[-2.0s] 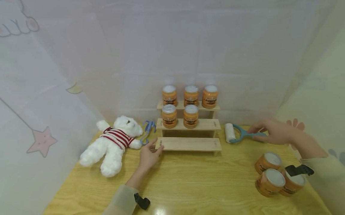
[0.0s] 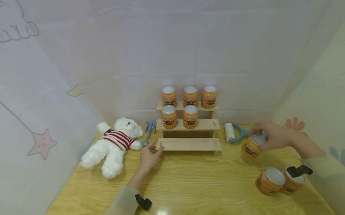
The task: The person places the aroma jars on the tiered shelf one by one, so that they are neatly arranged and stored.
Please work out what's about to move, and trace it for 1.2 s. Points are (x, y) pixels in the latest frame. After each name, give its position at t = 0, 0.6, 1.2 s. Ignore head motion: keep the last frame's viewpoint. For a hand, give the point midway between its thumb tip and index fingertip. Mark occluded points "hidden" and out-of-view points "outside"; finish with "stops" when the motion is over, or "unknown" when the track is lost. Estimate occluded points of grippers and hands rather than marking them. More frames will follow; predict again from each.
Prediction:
orange aroma jar with white lid: (253, 146) (234, 130) (215, 118)
right hand: (249, 141) (230, 127) (210, 117)

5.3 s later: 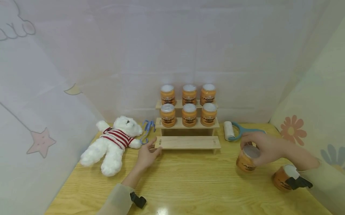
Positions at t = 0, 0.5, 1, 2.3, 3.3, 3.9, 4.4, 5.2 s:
orange aroma jar with white lid: (248, 159) (221, 142) (198, 138) (169, 136) stops
right hand: (241, 156) (217, 139) (193, 135) (163, 133) (189, 124) (234, 125) (260, 150) (280, 174)

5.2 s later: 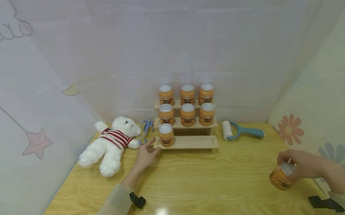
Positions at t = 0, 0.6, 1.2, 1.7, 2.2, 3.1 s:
orange aroma jar with white lid: (284, 176) (272, 167) (246, 155) (223, 149) (202, 140) (188, 135)
right hand: (277, 172) (267, 162) (241, 151) (220, 146) (200, 139) (181, 130)

